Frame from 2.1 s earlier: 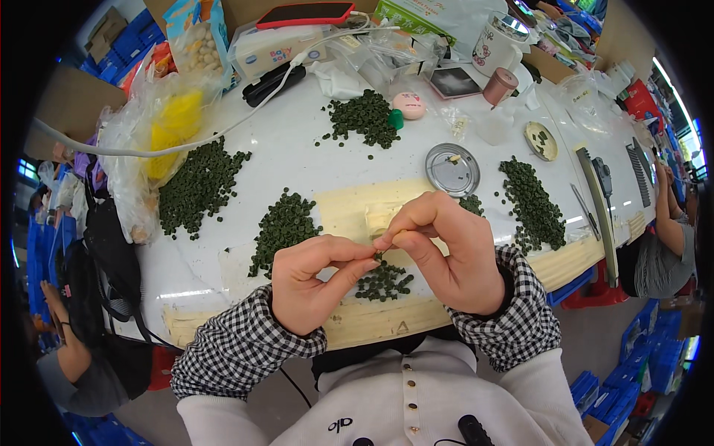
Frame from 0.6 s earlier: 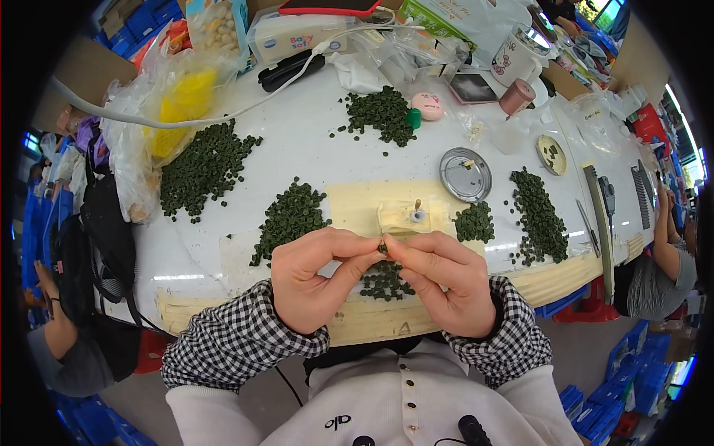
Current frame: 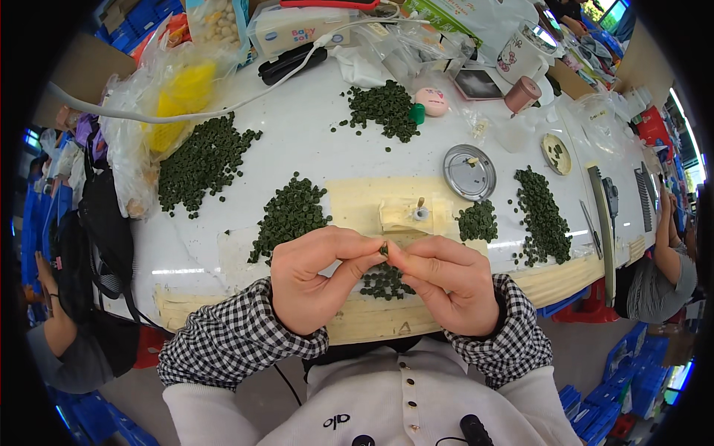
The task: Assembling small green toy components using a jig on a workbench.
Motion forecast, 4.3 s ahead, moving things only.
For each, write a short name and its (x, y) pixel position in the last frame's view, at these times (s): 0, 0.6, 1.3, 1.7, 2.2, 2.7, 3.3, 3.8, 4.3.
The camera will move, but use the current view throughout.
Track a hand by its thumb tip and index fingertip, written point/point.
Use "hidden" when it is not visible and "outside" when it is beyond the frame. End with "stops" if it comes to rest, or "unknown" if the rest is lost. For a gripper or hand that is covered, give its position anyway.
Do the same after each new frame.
left hand: (369, 259)/(380, 245) (374, 256)/(382, 241) (327, 258)/(334, 244) (324, 244)/(330, 237) (311, 253)/(323, 233) (306, 247)/(308, 244) (282, 234)/(291, 223) (211, 217)/(191, 177) (249, 186)/(259, 151)
right hand: (405, 278)/(388, 248) (412, 270)/(400, 239) (433, 246)/(428, 226) (433, 246)/(428, 230) (429, 250)/(426, 235) (427, 251)/(423, 239) (425, 254)/(420, 239) (412, 274)/(406, 262) (412, 263)/(405, 253)

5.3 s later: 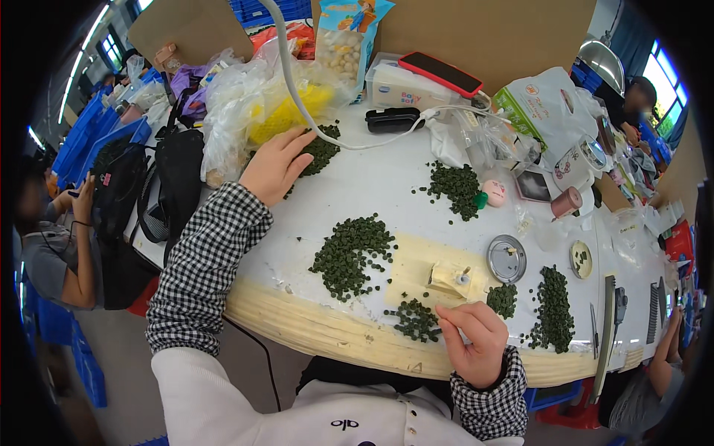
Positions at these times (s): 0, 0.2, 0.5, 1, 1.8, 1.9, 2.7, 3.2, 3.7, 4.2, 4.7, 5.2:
large pile of green pieces: (309, 154) (295, 161) (295, 160) (297, 160) (303, 152) (304, 152) (310, 152) (323, 148) (313, 151) stops
rounded pile of green pieces: (353, 254) (353, 254) (353, 254) (353, 254) (353, 254) (353, 254) (353, 254) (353, 254) (353, 254) (355, 254) (357, 250) (363, 244)
left hand: (307, 159)/(309, 135) (262, 182)/(253, 156) (289, 218)/(252, 163) (297, 205)/(252, 160) (303, 183)/(260, 139) (304, 183)/(260, 140) (310, 179)/(277, 140) (303, 142)/(283, 131) (301, 237)/(300, 217) (341, 306)/(322, 238) (340, 276)/(321, 245) (330, 249)/(318, 246)

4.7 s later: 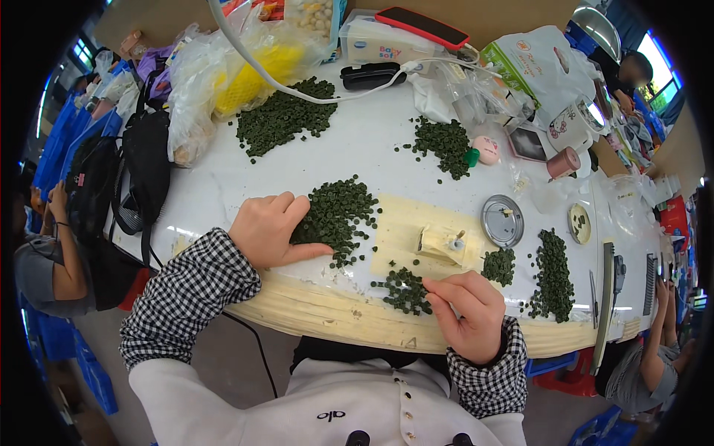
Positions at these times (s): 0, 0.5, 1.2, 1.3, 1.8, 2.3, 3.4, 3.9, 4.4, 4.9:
handful of green pieces: hidden hidden (278, 204) (281, 206) (289, 222) (290, 223) (393, 254) stops
small green toy piece: hidden hidden hidden hidden (306, 202) hidden hidden (420, 259) stops
left hand: (320, 248)/(297, 215) (307, 219)/(294, 216) (276, 178)/(289, 184) (279, 179)/(298, 180) (298, 198)/(313, 200) (298, 193)/(321, 194) (409, 260)/(423, 258) (407, 251)/(424, 249) stops

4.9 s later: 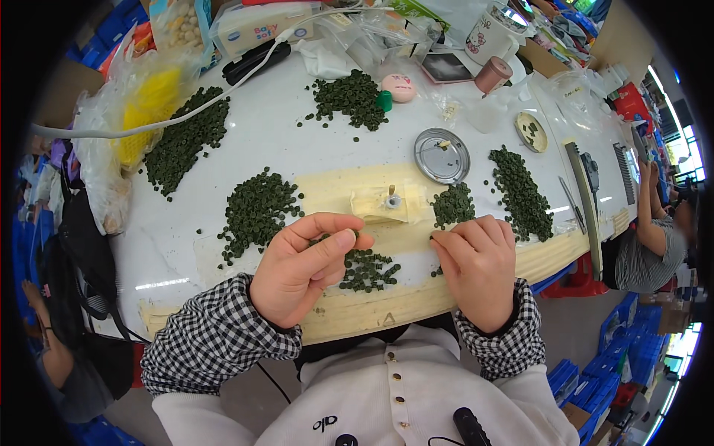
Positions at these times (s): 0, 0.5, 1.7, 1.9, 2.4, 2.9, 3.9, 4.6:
handful of green pieces: (320, 240) (321, 242) (326, 247) (324, 250) (328, 259) (325, 260) (319, 249) (320, 249)
small green toy piece: (357, 234) (358, 237) (365, 244) (365, 246) (373, 258) (378, 258) (364, 240) (365, 242)
left hand: (339, 236)/(357, 222) (341, 241)/(356, 228) (349, 249)/(363, 235) (349, 252)/(361, 237) (357, 260)/(375, 250) (360, 259)/(377, 251) (349, 243)/(365, 234) (351, 246)/(366, 238)
right hand: (443, 246)/(445, 239) (437, 254)/(436, 245) (409, 262)/(413, 251) (397, 267)/(394, 249) (396, 266)/(388, 249) (398, 263)/(396, 249) (410, 262)/(413, 253) (400, 278)/(401, 274)

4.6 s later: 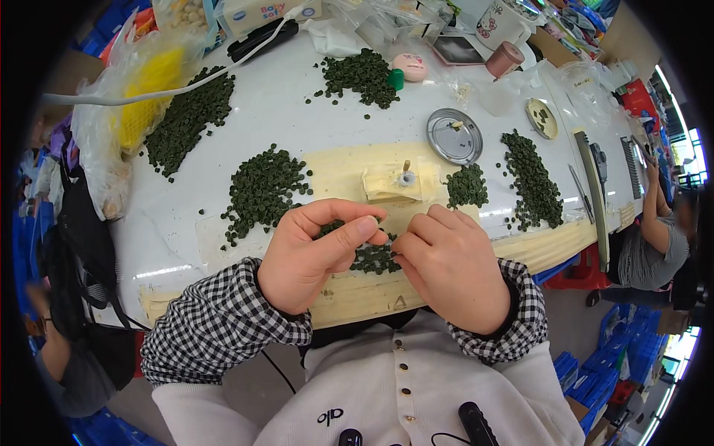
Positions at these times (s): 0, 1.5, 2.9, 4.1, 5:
handful of green pieces: (330, 227) (336, 234) (339, 244) (338, 245) (329, 242)
small green toy piece: (378, 221) (388, 233) (394, 241) (390, 244) (393, 237)
left hand: (364, 224)/(379, 217) (368, 233)/(385, 226) (378, 245)/(390, 241) (373, 243)/(387, 244) (381, 247)/(385, 235)
right hand: (412, 259)/(413, 256) (422, 241)/(407, 219) (408, 245)/(404, 231) (408, 253)/(399, 229) (404, 243)/(401, 225)

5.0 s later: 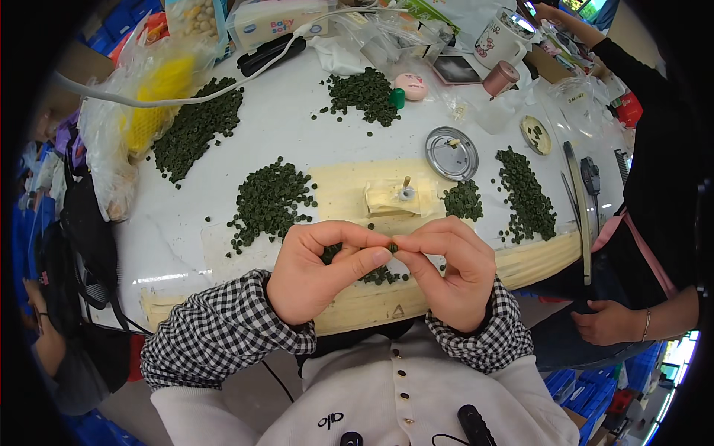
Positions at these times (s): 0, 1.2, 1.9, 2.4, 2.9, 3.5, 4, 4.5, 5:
thin needle applicator with tan handle: (406, 182) (406, 182) (406, 182) (406, 182) (408, 182) (414, 221) (407, 221) (408, 185) (406, 182)
handful of green pieces: (331, 252) (318, 259) (324, 266) (323, 267) (319, 256) (318, 257) (318, 257) (318, 257) (313, 253)
small green toy piece: (392, 248) (383, 240) (388, 253) (389, 252) (381, 238) (382, 239) (381, 238) (381, 237) (375, 228)
left hand: (380, 257)/(385, 246) (367, 252)/(375, 236) (373, 263)/(379, 250) (374, 262)/(378, 248) (366, 249)/(370, 233) (367, 249)/(372, 234) unknown
right hand: (402, 253)/(400, 236) (399, 264)/(391, 239) (399, 261)/(397, 247) (403, 258)/(397, 244) (423, 187)/(425, 171) (413, 218)/(419, 210) (401, 224)/(408, 216) (418, 187)/(423, 175) (401, 253)/(386, 223)

